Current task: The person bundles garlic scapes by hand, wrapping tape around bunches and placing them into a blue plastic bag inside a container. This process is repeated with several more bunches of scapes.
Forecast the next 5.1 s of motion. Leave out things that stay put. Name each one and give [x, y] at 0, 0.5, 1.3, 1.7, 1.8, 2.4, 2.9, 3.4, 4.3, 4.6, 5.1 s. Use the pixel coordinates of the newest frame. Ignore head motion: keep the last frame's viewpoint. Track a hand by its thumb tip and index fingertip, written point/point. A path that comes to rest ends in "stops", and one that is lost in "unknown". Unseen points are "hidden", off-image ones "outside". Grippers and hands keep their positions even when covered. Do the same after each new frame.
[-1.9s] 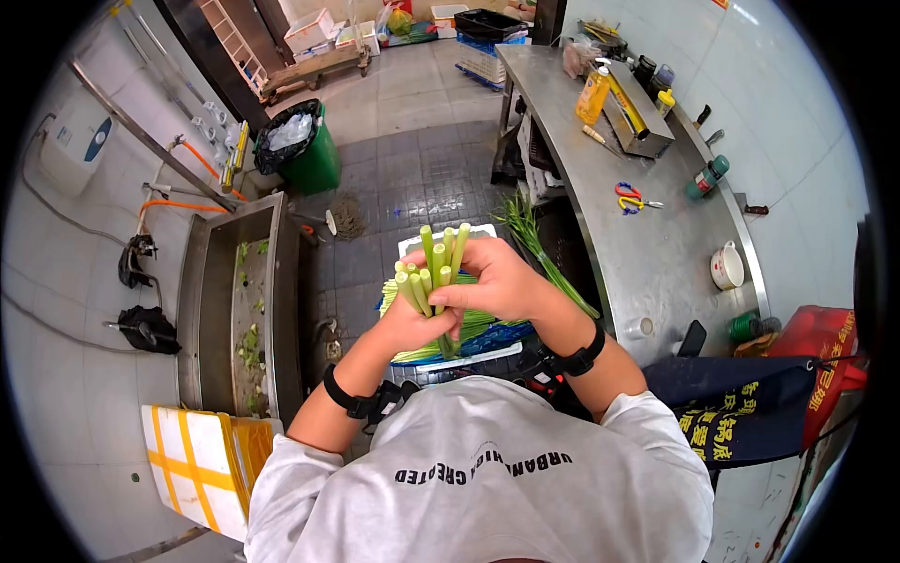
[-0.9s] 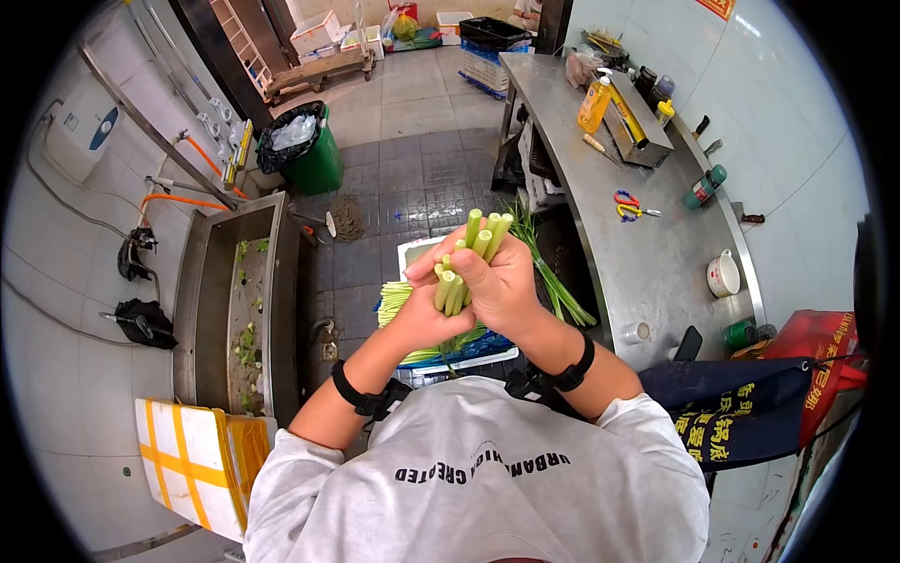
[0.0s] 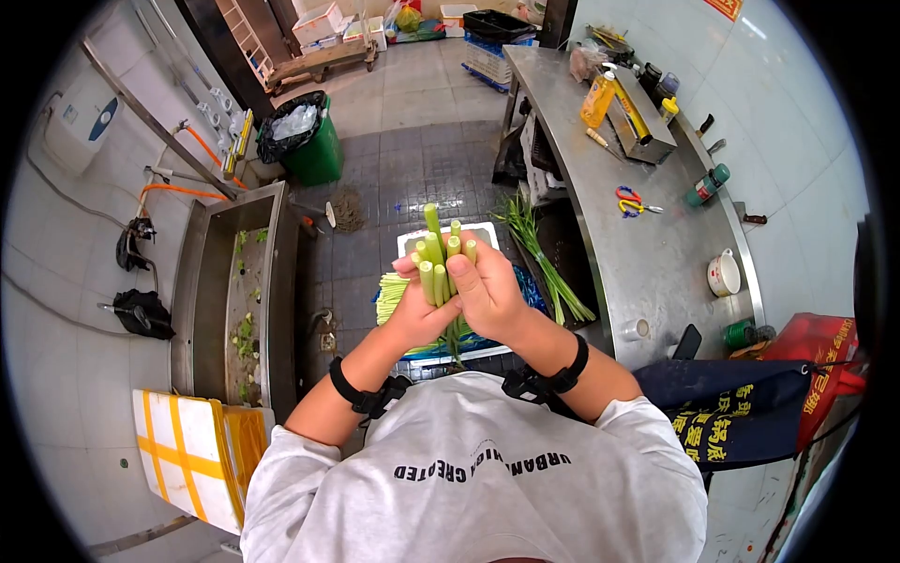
bunch of green garlic scapes: [442, 270] [442, 275] [445, 254] [432, 279] [432, 287] [458, 331] [400, 265] [407, 244] [439, 267] stops
left hand: [460, 288]/[463, 261] [461, 313]/[464, 271] [470, 285]/[465, 264] [461, 283]/[453, 282] [457, 283]/[450, 284] [451, 297]/[446, 297] [431, 281]/[434, 272] [451, 292]/[452, 276] [460, 270]/[456, 240] [461, 277]/[460, 247] [450, 268]/[438, 260]
right hand: [456, 255]/[425, 243] [413, 285]/[426, 210] [405, 252]/[411, 238] [400, 222]/[408, 216] [396, 224]/[423, 219] [380, 277]/[414, 242] [399, 281]/[414, 246] [423, 252]/[425, 247] [415, 264]/[423, 208] [410, 261]/[426, 224] [458, 250]/[458, 237]

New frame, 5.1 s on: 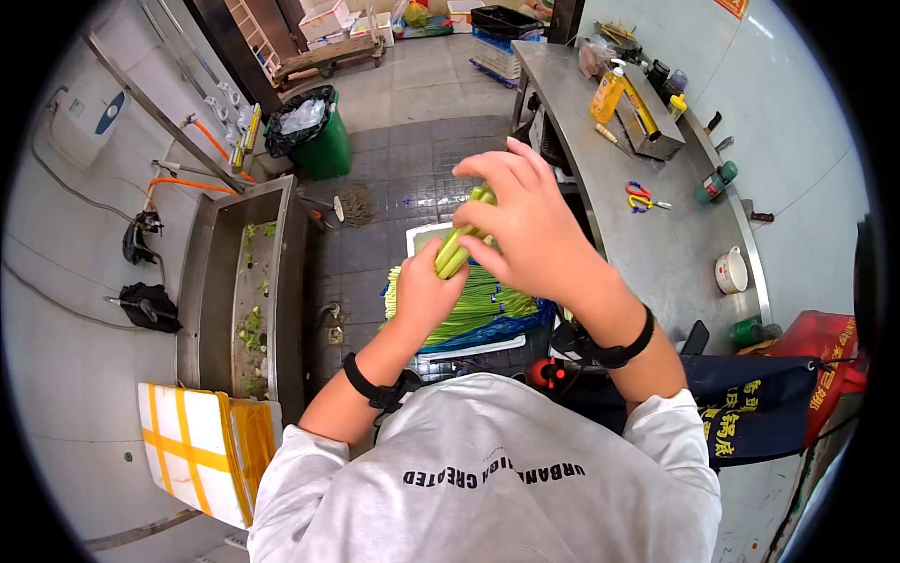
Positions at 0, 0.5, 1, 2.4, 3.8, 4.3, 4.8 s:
bunch of green garlic scapes: [454, 251] [450, 246] [446, 244] [413, 253] [483, 304] [496, 306] [496, 302]
roll of clear tape: [647, 323] [647, 323] [647, 323] [647, 323] [540, 292] [547, 300] [544, 302]
left hand: [464, 258]/[452, 250] [455, 261]/[442, 253] [452, 257]/[440, 248] [447, 251]/[433, 262] [513, 302]/[511, 289] [506, 305]/[509, 292] [501, 311]/[501, 292]
right hand: [475, 237]/[476, 224] [482, 224]/[496, 202] [466, 217]/[472, 208] [499, 255]/[523, 213] [526, 313]/[538, 296] [530, 319]/[541, 308] [529, 320]/[538, 305]

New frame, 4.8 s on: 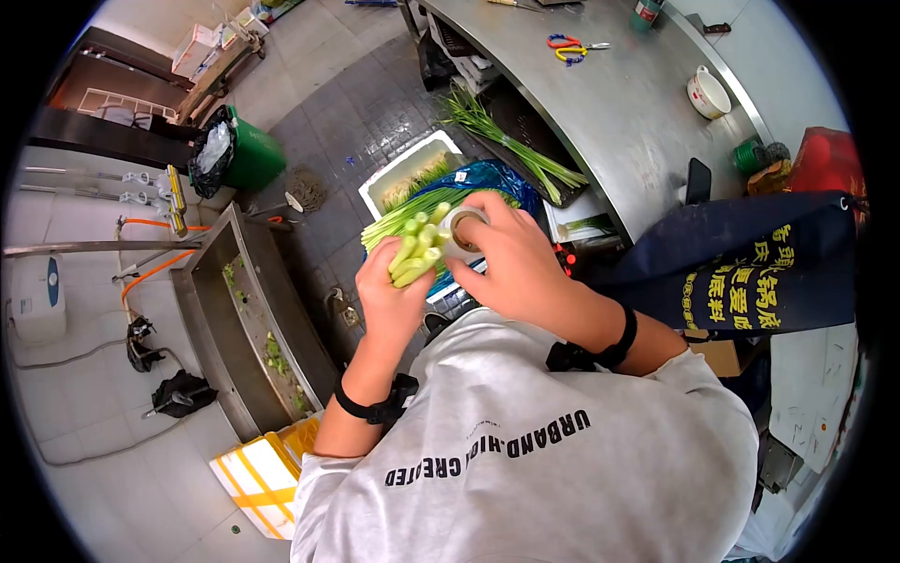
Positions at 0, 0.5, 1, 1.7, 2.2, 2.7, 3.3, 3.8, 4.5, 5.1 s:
bunch of green garlic scapes: [419, 253] [388, 252] [373, 247] [346, 274] [351, 298] [355, 263] [365, 229] [366, 232] [388, 264] [428, 300]
roll of clear tape: [465, 232] [463, 240] [457, 277] [459, 268] [455, 280] [413, 238] [281, 274] [308, 262] [381, 301] [368, 278]
left hand: [431, 259]/[418, 241] [423, 245]/[423, 243] [410, 240]/[410, 237] [384, 266]/[382, 261] [386, 288]/[378, 284] [381, 251]/[379, 259] [394, 233]/[381, 218] [384, 232]/[388, 215] [364, 245]/[392, 279] [414, 285]/[402, 319]
right hand: [459, 260]/[463, 237] [448, 258]/[477, 249] [454, 264]/[442, 252] [448, 319]/[429, 280] [437, 309]/[435, 307] [431, 263]/[432, 262] [358, 251]/[370, 240] [364, 233]/[388, 226] [433, 303]/[435, 290] [436, 280]/[416, 272]

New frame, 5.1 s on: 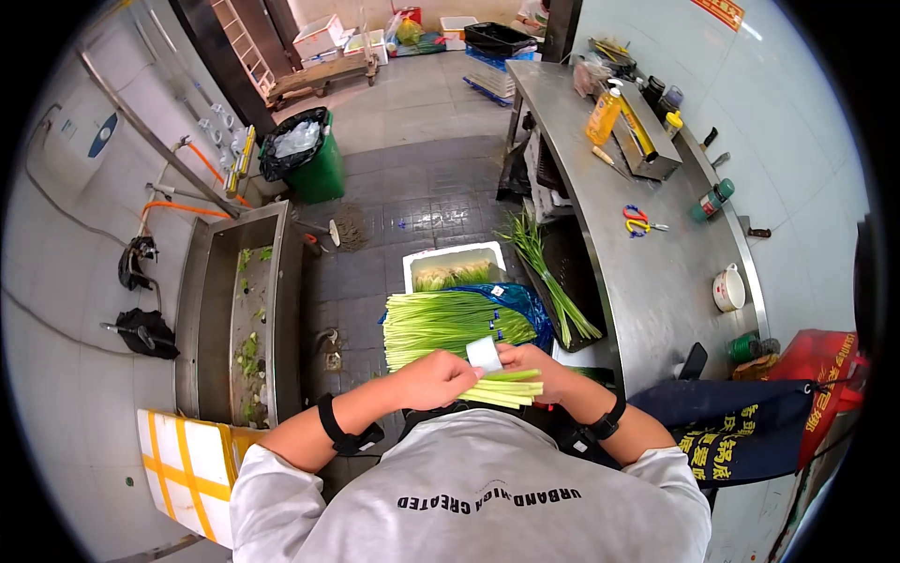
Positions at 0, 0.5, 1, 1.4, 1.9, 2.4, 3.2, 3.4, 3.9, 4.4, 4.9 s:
bunch of green garlic scapes: [485, 387] [468, 399] [465, 357] [473, 349] [465, 340] [477, 333] [470, 317] [484, 312] [470, 309] [462, 315] [466, 325]
roll of clear tape: [484, 355] [461, 334] [487, 331] [495, 403] [520, 356] [530, 323] [528, 313] [521, 316] [528, 325] [526, 326] [517, 336]
left hand: [480, 371]/[454, 393] [468, 384]/[450, 395] [471, 351]/[465, 345] [473, 368]/[460, 343] [467, 360]/[474, 336] [479, 353]/[460, 324] [470, 308]/[480, 291] [486, 321]/[478, 286] [478, 306]/[480, 287] [483, 326]/[472, 291] [492, 326]/[479, 312]
right hand: [493, 374]/[477, 361] [463, 336]/[448, 336] [483, 345]/[469, 313] [480, 430]/[487, 406] [514, 384]/[524, 370] [521, 344]/[534, 329] [509, 328]/[528, 318] [503, 332]/[517, 318] [513, 327]/[538, 324] [511, 336]/[532, 330] [507, 344]/[530, 342]

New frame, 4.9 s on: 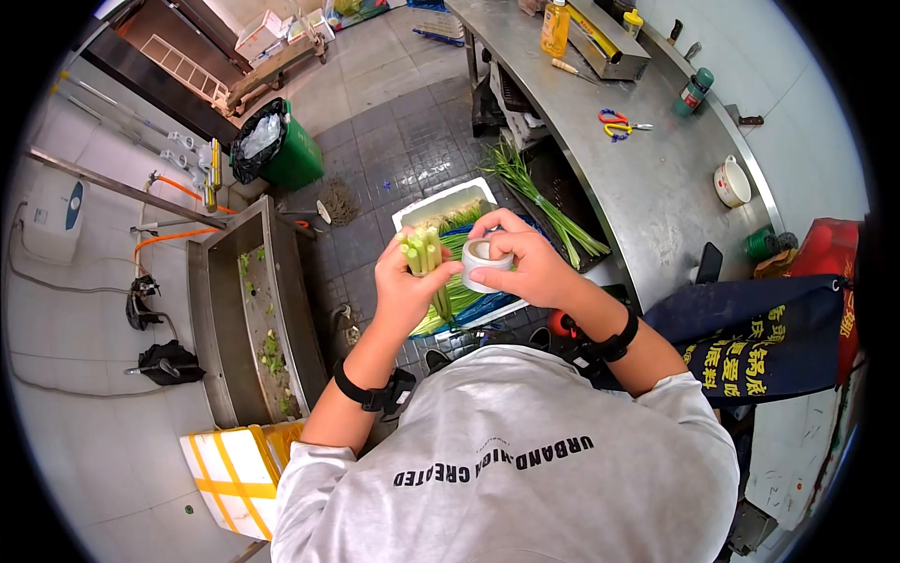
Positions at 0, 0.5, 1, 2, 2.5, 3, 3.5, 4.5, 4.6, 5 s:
bunch of green garlic scapes: [429, 265] [421, 258] [424, 250] [414, 251] [388, 245] [419, 223] [416, 196] [488, 185] [484, 175] [510, 182]
roll of clear tape: [487, 265] [479, 265] [483, 264] [472, 260] [462, 322] [456, 286] [452, 278] [534, 225] [527, 233] [529, 233]
left hand: [458, 260]/[441, 248] [460, 249]/[432, 233] [428, 243]/[436, 234] [430, 220]/[437, 246] [354, 178]/[362, 204] [426, 186]/[419, 184] [442, 157]/[423, 168] [492, 248]/[482, 243] [502, 246]/[493, 230] [511, 234]/[506, 214]
right hand: [476, 275]/[503, 268] [467, 275]/[493, 263] [470, 281]/[501, 267] [452, 278]/[478, 233] [456, 349]/[448, 297] [451, 306]/[424, 280] [443, 292]/[426, 255] [551, 210]/[542, 183] [543, 233]/[540, 213] [531, 245]/[539, 225]

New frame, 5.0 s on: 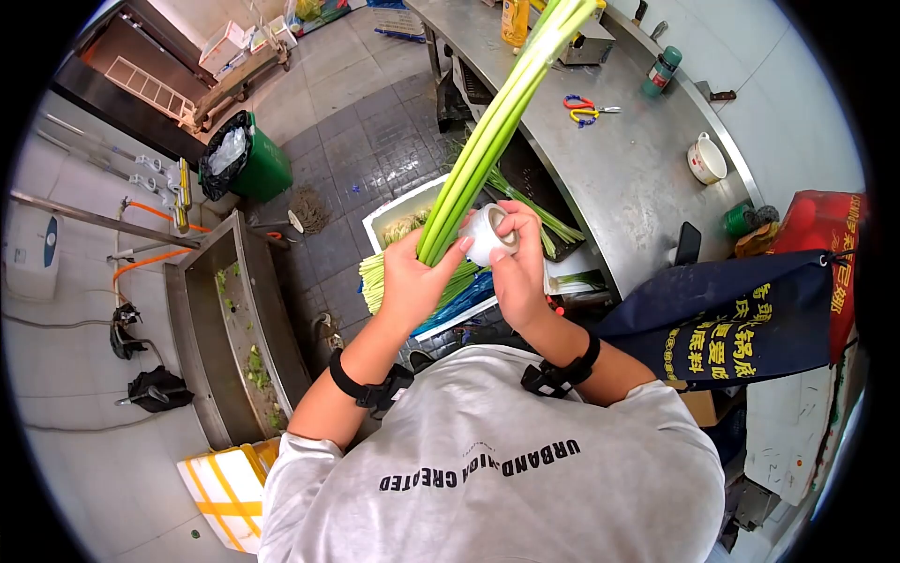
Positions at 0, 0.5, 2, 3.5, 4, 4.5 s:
bunch of green garlic scapes: [464, 183] [450, 190] [438, 210] [574, 262] [563, 258] [552, 263]
roll of clear tape: [489, 234] [485, 236] [485, 270] [567, 297] [566, 273] [547, 302]
left hand: [468, 238]/[463, 217] [454, 230]/[450, 229] [452, 235]/[448, 240] [566, 284]/[561, 271] [538, 280]/[533, 271] [525, 271]/[527, 278]
right hand: [492, 246]/[499, 224] [478, 247]/[488, 231] [475, 267]/[476, 255] [576, 274]/[564, 276] [577, 254]/[568, 254] [546, 283]/[538, 285]

